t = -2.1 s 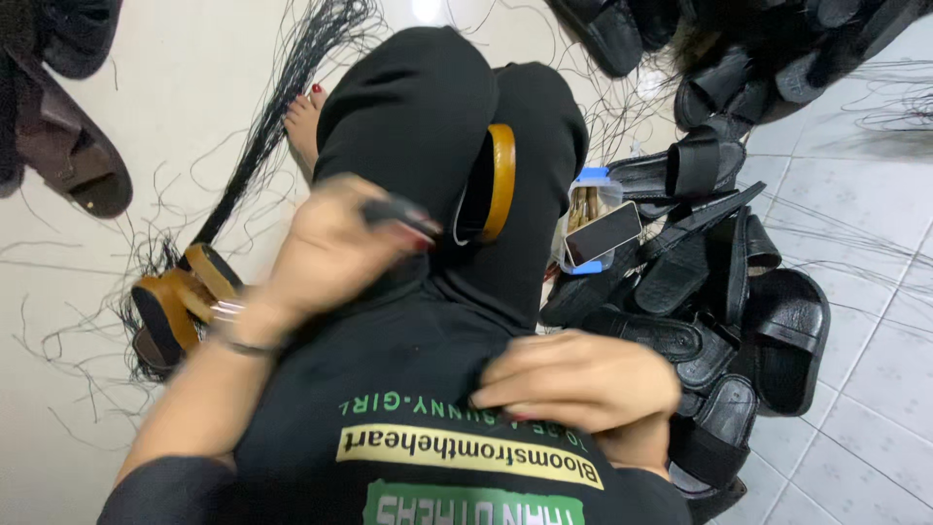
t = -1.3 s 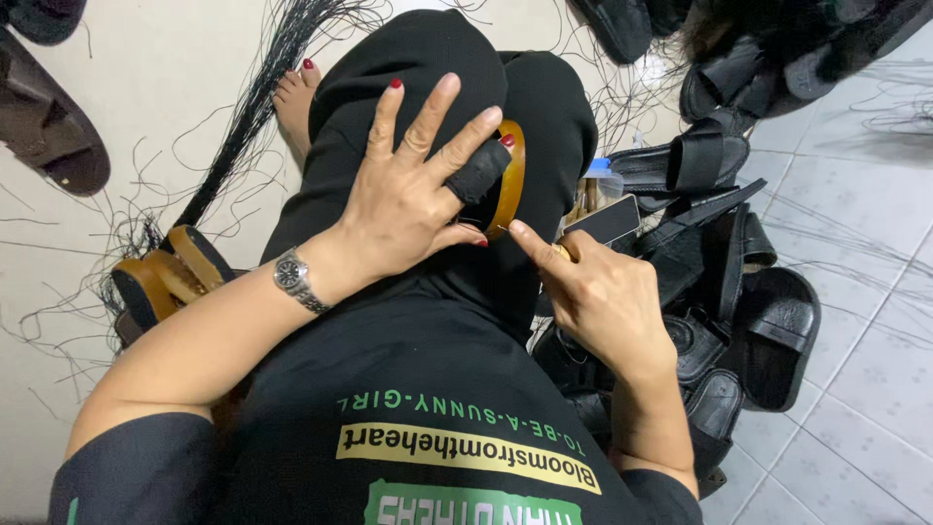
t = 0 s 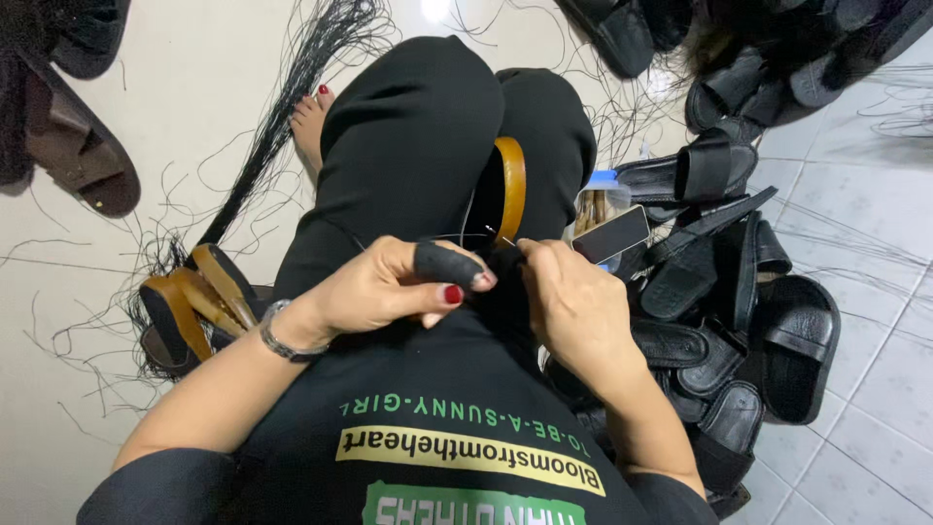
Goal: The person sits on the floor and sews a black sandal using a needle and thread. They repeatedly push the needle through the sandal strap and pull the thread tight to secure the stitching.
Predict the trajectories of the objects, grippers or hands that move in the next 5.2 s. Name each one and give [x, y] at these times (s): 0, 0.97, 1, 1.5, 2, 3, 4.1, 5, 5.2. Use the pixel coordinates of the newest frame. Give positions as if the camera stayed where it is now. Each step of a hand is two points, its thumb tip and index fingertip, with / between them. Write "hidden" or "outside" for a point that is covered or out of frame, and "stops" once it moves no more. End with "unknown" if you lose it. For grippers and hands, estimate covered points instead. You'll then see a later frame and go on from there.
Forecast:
wooden-handled sewing awl: [519, 245] [563, 278] [564, 276] [587, 280] [574, 272] [550, 256] [572, 267] [560, 252] [537, 238]
black sewing thread: [459, 235] [501, 257] [502, 256] [487, 250] [450, 229] [484, 238] [446, 219] hidden hidden
left hand: [468, 285]/[485, 276] [485, 248]/[485, 222] [486, 248]/[485, 221] [472, 264]/[463, 246] [80, 88]/[70, 92] [483, 214]/[454, 234] [177, 128]/[140, 135] [499, 249]/[469, 212] [497, 244]/[467, 209]
right hand: [525, 270]/[525, 244] [513, 289]/[518, 289] [515, 288]/[520, 288] [548, 286]/[540, 282] [907, 331]/[887, 351] [509, 231]/[512, 243] [554, 287]/[533, 243] [563, 283]/[528, 226] [548, 263]/[518, 222]

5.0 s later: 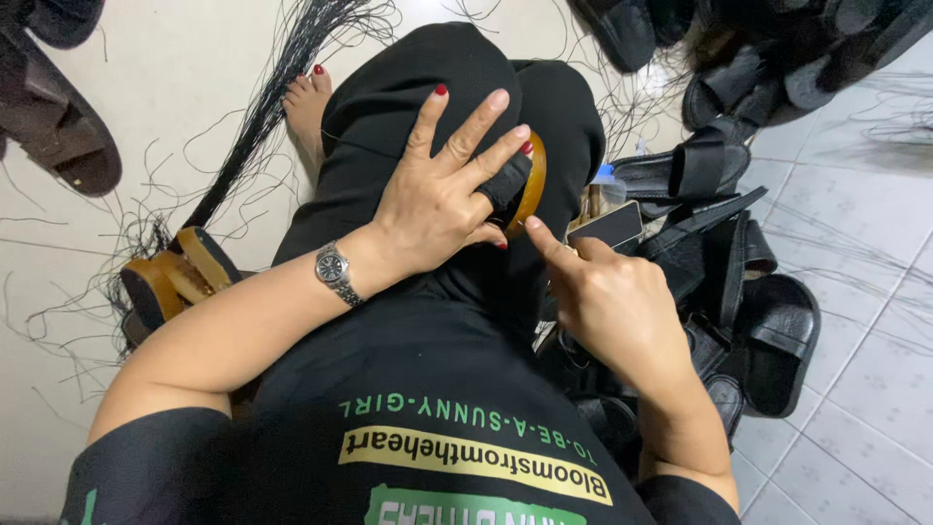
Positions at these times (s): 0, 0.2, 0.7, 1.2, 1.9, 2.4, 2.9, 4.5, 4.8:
black sandal with tan sole: [526, 181] [525, 181] [529, 210] [529, 210] [517, 203] [516, 200] [499, 198] stops
wooden-handled sewing awl: [566, 248] [543, 232] [530, 246] [567, 290] [578, 285] [586, 275] [876, 338] [577, 268] [562, 260]
black sewing thread: hidden hidden [502, 233] [505, 255] [509, 259] [491, 245] [460, 225] [444, 221] [452, 219]
left hand: [501, 241]/[473, 203] [499, 236]/[472, 199] [473, 289]/[479, 254] [488, 262]/[477, 256] [494, 251]/[491, 223] [483, 261]/[471, 252] [138, 94]/[78, 73] [161, 99]/[127, 97] [416, 217]/[360, 135]
right hand: [567, 279]/[534, 220] [554, 259]/[525, 215] [535, 285]/[532, 256] [570, 310]/[539, 271] [530, 285]/[534, 285] [546, 276]/[542, 272] [872, 294]/[866, 311] [558, 285]/[535, 243] [559, 283]/[522, 234]

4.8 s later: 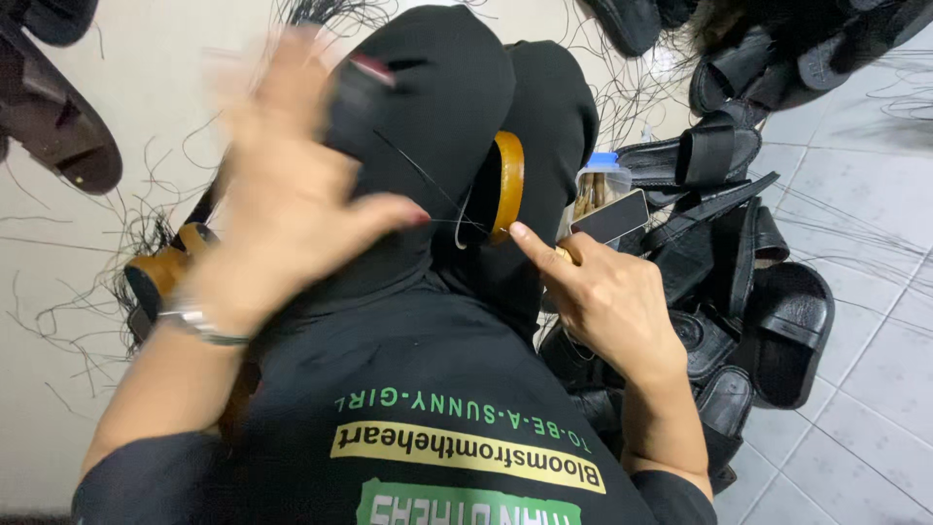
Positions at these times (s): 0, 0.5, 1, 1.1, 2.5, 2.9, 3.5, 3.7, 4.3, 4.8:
black sandal with tan sole: [497, 187] [522, 184] [506, 194] [506, 194] [511, 199] [514, 199] [506, 202] stops
wooden-handled sewing awl: [563, 254] [567, 255] [525, 254] [517, 254] [577, 292] [593, 279] [574, 277] [568, 276] [548, 273] [547, 261]
black sewing thread: [449, 213] [449, 213] [471, 252] [475, 260] [487, 239] [496, 249] [454, 228] [464, 231] [492, 246] [494, 236]
left hand: [412, 211]/[353, 128] [505, 244]/[466, 206] [479, 255]/[458, 222] [467, 277]/[448, 256] [490, 250]/[493, 218] [486, 257]/[474, 248] [104, 94]/[70, 96] [389, 218]/[397, 177] [467, 256]/[436, 263] [486, 215]/[447, 235]
right hand: [561, 278]/[520, 228] [568, 284]/[531, 224] [535, 284]/[517, 240] [537, 295]/[523, 256] [527, 291]/[530, 296] [556, 282]/[556, 281] [904, 330]/[890, 356] [692, 255]/[708, 222] [508, 252]/[509, 255] [510, 233]/[513, 244]

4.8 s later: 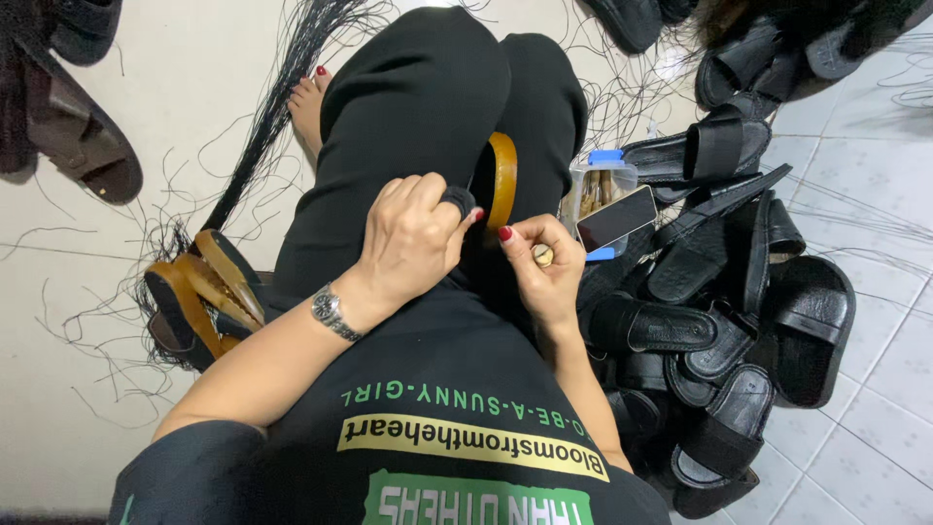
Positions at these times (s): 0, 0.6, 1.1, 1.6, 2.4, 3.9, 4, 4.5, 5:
black sandal with tan sole: [496, 182] [496, 182] [496, 182] [496, 182] [517, 182] [501, 199] [499, 198] [506, 196] [496, 200]
wooden-handled sewing awl: [542, 254] [560, 255] [576, 257] [562, 253] [563, 242] [573, 291] [576, 288] [582, 274] [893, 316]
black sewing thread: [488, 230] [437, 209] [480, 262] [443, 230] hidden [489, 238] [514, 269] [491, 245] [453, 224]
left hand: [477, 208]/[441, 230] [212, 148]/[166, 145] [446, 261]/[438, 280] [336, 187]/[262, 139] [496, 238]/[473, 200] [488, 248]/[472, 239] [489, 249]/[476, 236] [477, 261]/[469, 250] [144, 104]/[107, 120]
right hand: [505, 227]/[507, 238] [552, 330]/[524, 292] [554, 272]/[530, 230] [561, 276]/[519, 229] [553, 264]/[526, 215] [516, 289]/[522, 282] [518, 293]/[526, 289] [541, 277]/[536, 273] [878, 261]/[853, 289]

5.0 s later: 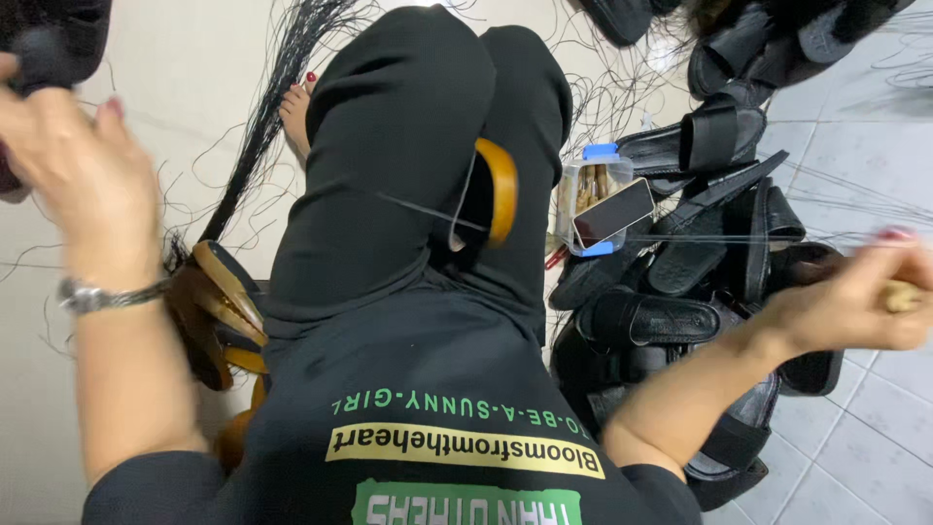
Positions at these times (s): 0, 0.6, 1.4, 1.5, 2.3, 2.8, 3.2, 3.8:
black sandal with tan sole: [490, 193] [491, 125] [484, 148] [490, 166] [488, 164] [488, 164] [488, 164] [525, 162]
wooden-handled sewing awl: [900, 298] [520, 191] [526, 205] [573, 206] [540, 240] [476, 394] [562, 244] [578, 240]
black sewing thread: [445, 217] [398, 187] hidden hidden [485, 217] [468, 215] [433, 209] [354, 166]
left hand: [130, 106]/[94, 123] [480, 217]/[469, 219] [451, 215]/[430, 235] [450, 212]/[427, 232] [472, 205]/[436, 217] [449, 247]/[407, 255] [195, 136]/[91, 82] [509, 223]/[480, 188]
right hand: [882, 241]/[857, 271] [502, 163]/[507, 128] [496, 192]/[506, 131] [513, 193]/[527, 156] [495, 219]/[497, 233] [469, 378]/[443, 356] [555, 259]/[520, 218] [571, 267]/[541, 206]

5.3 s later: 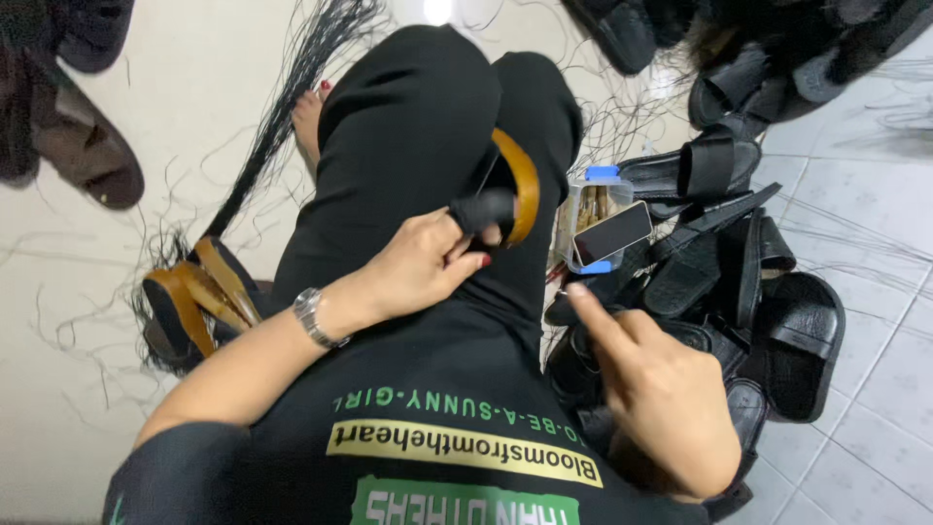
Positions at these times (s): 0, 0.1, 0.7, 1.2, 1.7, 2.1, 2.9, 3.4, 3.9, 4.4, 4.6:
black sandal with tan sole: [512, 185] [510, 175] [510, 185] [504, 186] [504, 186] [504, 186] [504, 186] [504, 186] [504, 186] [538, 184] [535, 184]
wooden-handled sewing awl: hidden [580, 301] [580, 288] [576, 284] [917, 338] [556, 275] [554, 252] [578, 262] [566, 256] [582, 254] [573, 248]
black sewing thread: hidden [545, 266] [515, 252] [487, 239] [455, 215] [487, 261] [501, 230] [451, 219] [472, 232] hidden hidden
left hand: [484, 249]/[496, 231] [486, 244]/[499, 219] [504, 244]/[507, 209] [471, 260]/[466, 253] [138, 112]/[101, 129] [471, 321]/[459, 314] [491, 211]/[447, 224] [179, 140]/[156, 130] [477, 268]/[442, 201] [518, 242]/[488, 211] [514, 239]/[492, 210]
right hand: [603, 339]/[572, 280] [586, 330]/[570, 275] [524, 290]/[531, 288] [545, 282]/[529, 270] [915, 294]/[887, 338] [512, 264]/[521, 246] [511, 232]/[514, 240] [555, 284]/[535, 241] [556, 269]/[524, 229] [583, 284]/[550, 222] [571, 274]/[544, 219]

